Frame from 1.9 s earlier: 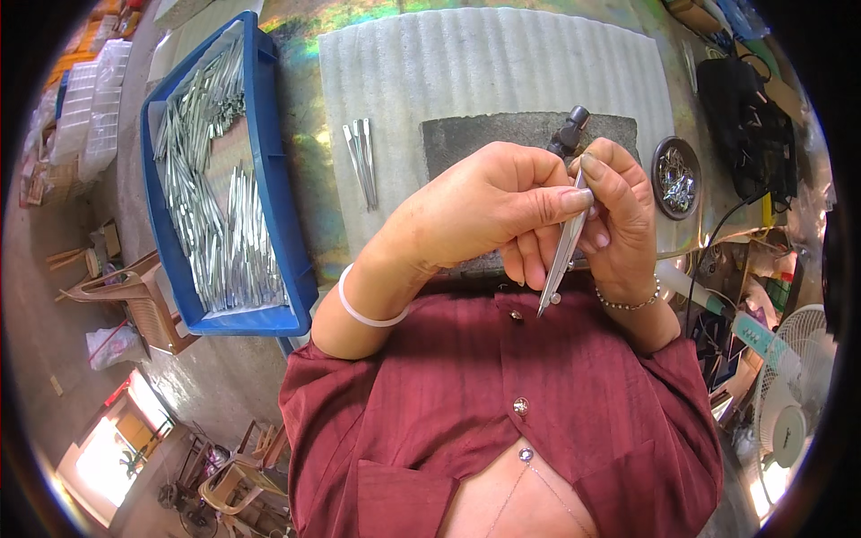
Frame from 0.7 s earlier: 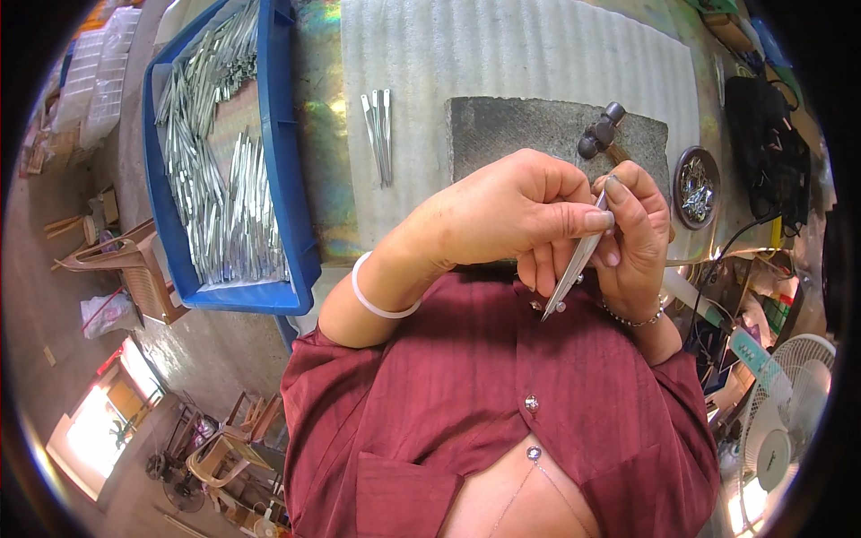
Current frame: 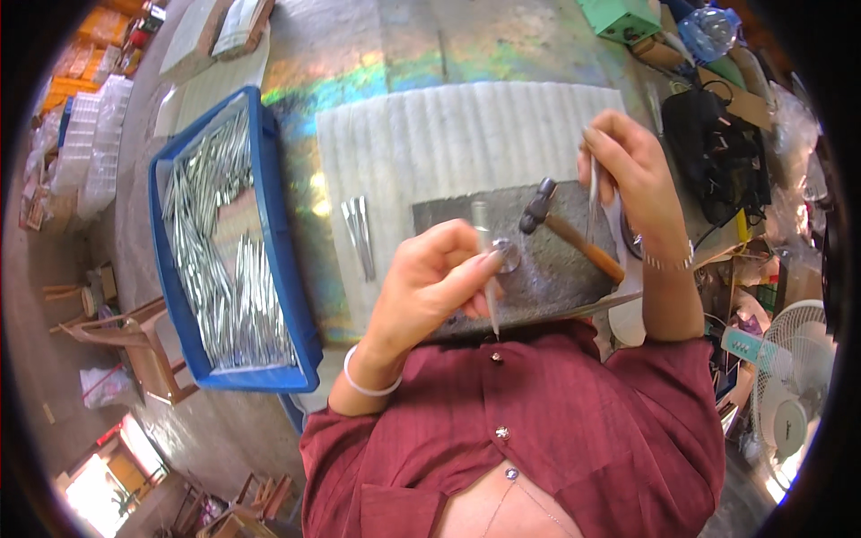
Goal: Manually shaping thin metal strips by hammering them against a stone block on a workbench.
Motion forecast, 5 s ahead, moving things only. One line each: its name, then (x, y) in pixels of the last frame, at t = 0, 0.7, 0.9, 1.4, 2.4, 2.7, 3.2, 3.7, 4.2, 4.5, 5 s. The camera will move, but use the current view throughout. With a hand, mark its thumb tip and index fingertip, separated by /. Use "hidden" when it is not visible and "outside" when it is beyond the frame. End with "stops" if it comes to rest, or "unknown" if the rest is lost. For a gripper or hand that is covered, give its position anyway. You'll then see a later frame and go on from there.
silver metal tweezers: (487, 276) (489, 249) (507, 286) (492, 297) (495, 297) (494, 300) (483, 309) (472, 314) (471, 287) (397, 279) hidden
thin metal rod tool: (593, 195) (596, 128) stops
left hand: (503, 266)/(496, 273) (463, 247)/(466, 243) (486, 295)/(487, 287) (492, 327)/(493, 315) (500, 314)/(505, 291) (497, 312)/(505, 297) (486, 320)/(501, 300) (475, 323)/(491, 304) (465, 310)/(479, 296) (361, 272)/(384, 259) (370, 220)/(357, 207)
right hand: (589, 132)/(587, 152) (521, 263)/(509, 239) (521, 268)/(512, 261) (489, 286)/(485, 284) (488, 271)/(487, 272) (486, 273)/(490, 276) (471, 280)/(473, 282) (459, 282)/(463, 284) (468, 267)/(466, 265) (466, 302)/(453, 279) (576, 219)/(574, 198)

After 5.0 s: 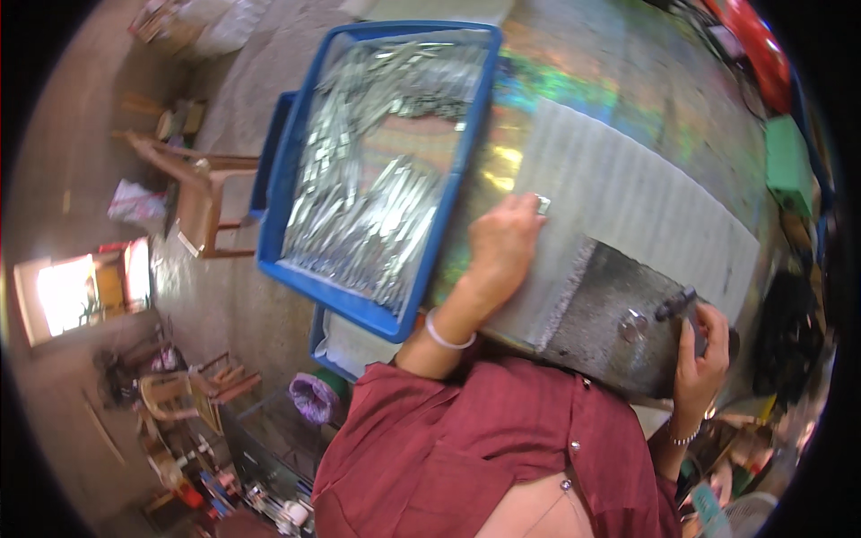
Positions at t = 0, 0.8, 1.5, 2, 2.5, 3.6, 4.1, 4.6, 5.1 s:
silver metal tweezers: hidden hidden hidden hidden hidden (661, 357) (640, 373) (610, 324) (603, 324)
ball-peen hammer: (691, 323) (681, 319) (680, 320) (678, 321) (678, 346) (717, 347) (687, 365) (729, 359) (724, 349)
bunch of metal tweezers: hidden hidden (343, 129) (299, 128) (664, 194) (663, 209) stops
left hand: (540, 220)/(535, 202) (366, 171)/(342, 166) (358, 158)/(339, 149) (304, 149)/(288, 144) (644, 177)/(640, 171) (622, 353)/(637, 341) (633, 389)/(650, 376) (607, 327)/(620, 320) (602, 327)/(615, 320)
right hand: (692, 328)/(700, 311) (679, 342)/(693, 312) (679, 339)/(692, 312) (677, 341)/(690, 314) (675, 358)/(687, 343) (687, 362)/(687, 343) (668, 369)/(665, 359) (727, 363)/(736, 356) (728, 352)/(734, 350)

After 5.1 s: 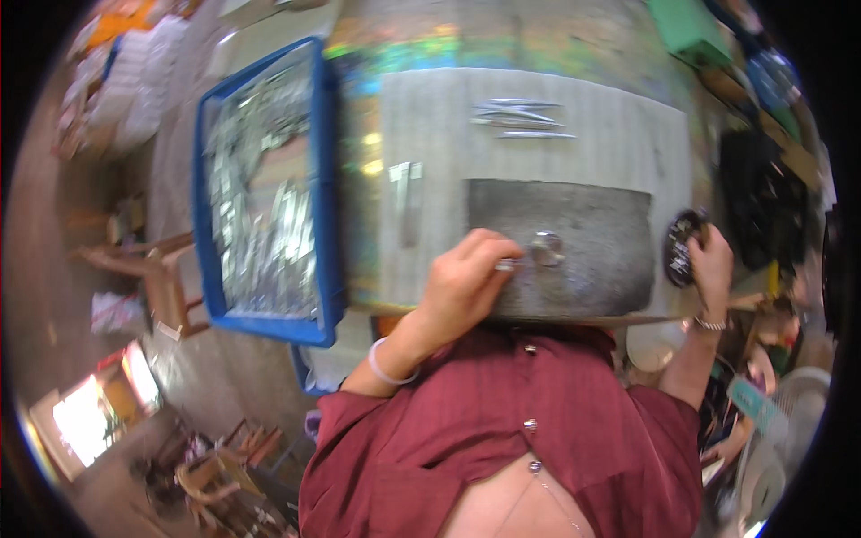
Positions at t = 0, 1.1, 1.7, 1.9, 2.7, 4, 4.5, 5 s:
silver metal tweezers: (507, 262) (510, 240) (512, 247) (513, 248) (468, 226) (498, 245) (558, 295) (561, 281)
ball-peen hammer: (690, 235) (637, 253) (606, 259) (605, 260) (591, 256) (611, 250) (618, 275) (565, 325)
tiny metal insert: hidden (584, 278) (551, 273) (549, 272) hidden hidden hidden hidden
left hand: (510, 265)/(516, 252) (519, 254)/(540, 249) (513, 251)/(533, 251) (512, 253)/(534, 250) (482, 233)/(495, 232) (531, 255)/(537, 250) (540, 282)/(554, 260) (547, 285)/(555, 264)
right hand: (695, 237)/(702, 233) (592, 277)/(598, 266) (554, 280)/(557, 270) (553, 277)/(558, 267) (579, 276)/(588, 250) (592, 274)/(593, 241) (606, 304)/(607, 253) (567, 320)/(573, 305)

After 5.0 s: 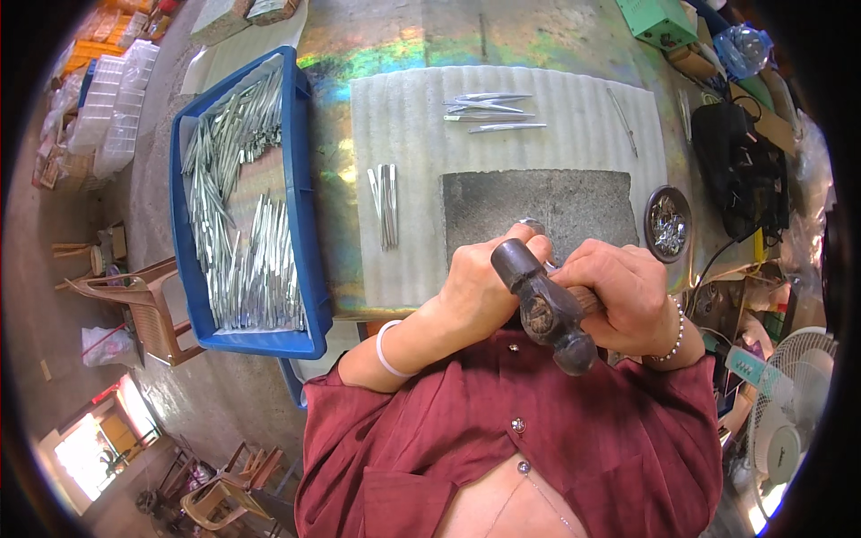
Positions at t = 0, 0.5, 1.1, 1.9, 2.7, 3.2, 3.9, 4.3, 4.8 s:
silver metal tweezers: (549, 266) (549, 259) (551, 265) (549, 267) (549, 265) (549, 264) (556, 262) (560, 261) (540, 244)
ball-peen hammer: (558, 305) (631, 282) (554, 301) (607, 250) (569, 273) (639, 294) (614, 306) (744, 432) (610, 300)
left hand: (536, 272)/(541, 250) (529, 258)/(537, 248) (541, 271)/(542, 254) (528, 264)/(543, 247) (537, 276)/(546, 260) (531, 257)/(547, 250) stops
right hand: (560, 301)/(565, 283) (629, 326)/(642, 274) (565, 293)/(567, 280) (589, 295)/(596, 246) (583, 298)/(583, 259) (636, 329)/(649, 282) (630, 334)/(642, 288) (655, 374)/(659, 326) (643, 352)/(646, 308)

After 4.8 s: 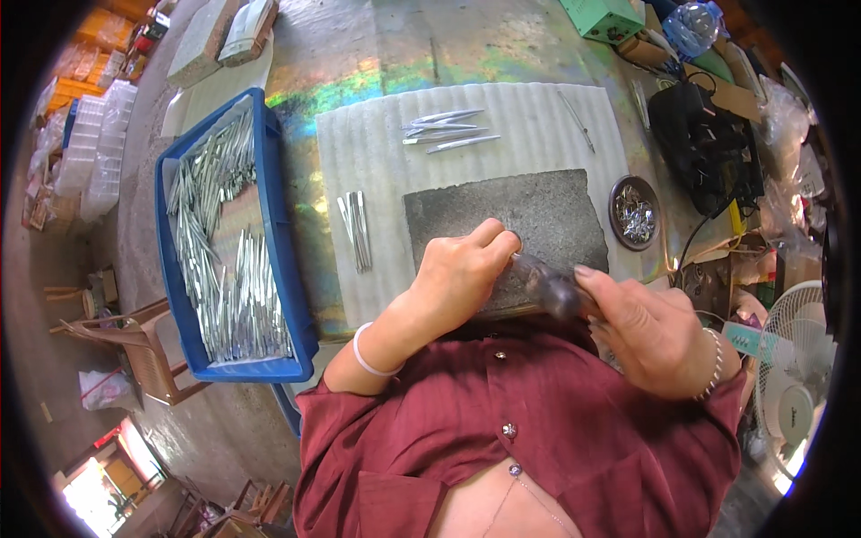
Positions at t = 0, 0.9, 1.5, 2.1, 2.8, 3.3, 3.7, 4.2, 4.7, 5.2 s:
silver metal tweezers: (500, 252) (440, 219) (438, 258) (489, 264) (508, 261) (496, 300) (501, 302) (517, 306) (545, 306) (550, 296)
ball-peen hammer: (561, 293) (539, 204) stops
thin metal rod tool: (576, 121) (576, 121) (605, 124) (493, 256) (505, 255) (496, 301) (505, 304) (523, 308) (550, 313) (555, 304)
left hand: (499, 264)/(508, 255) (462, 229)/(470, 212) (448, 254)/(461, 240) (483, 283)/(483, 266) (497, 287)/(496, 273) (504, 279)/(499, 279) (511, 272)/(504, 279) (534, 283)/(520, 285) (568, 274)/(552, 289) (577, 262)/(558, 278)
right hand: (611, 341)/(604, 297) (585, 195)/(583, 168) (600, 113)/(600, 110) (499, 270)/(498, 253) (500, 275)/(510, 260) (501, 232)/(514, 249) (504, 229)/(521, 249) (528, 236)/(539, 256) (573, 238)/(575, 256) (582, 227)/(585, 248)

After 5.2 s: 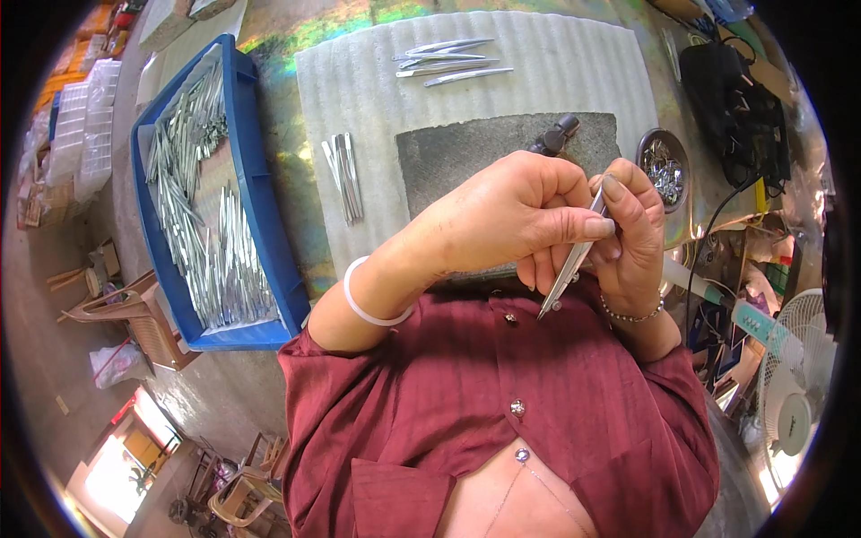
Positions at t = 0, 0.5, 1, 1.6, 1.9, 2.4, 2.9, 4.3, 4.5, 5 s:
silver metal tweezers: (572, 258) (580, 234) (465, 194) (488, 211) (494, 258) (474, 264) (478, 257) (470, 259) (475, 262) (482, 266)
thin metal rod tool: (577, 266) (584, 241) (637, 86) (607, 72) stops
left hand: (608, 220)/(583, 236) (612, 194)/(588, 214) (461, 183)/(462, 186) (455, 208)/(454, 204) (493, 282)/(490, 264) (475, 264)/(476, 258) (475, 256)/(477, 255) (471, 250)/(477, 235) (479, 257)/(481, 240) (488, 260)/(487, 240)
right hand: (614, 177)/(615, 202) (618, 159)/(619, 182) (624, 47)/(630, 54) (547, 232)/(538, 196) (499, 242)/(492, 231) (477, 234)/(477, 228) (477, 224)/(477, 219) (463, 212)/(458, 215) (469, 217)/(464, 221) (478, 219)/(466, 218)

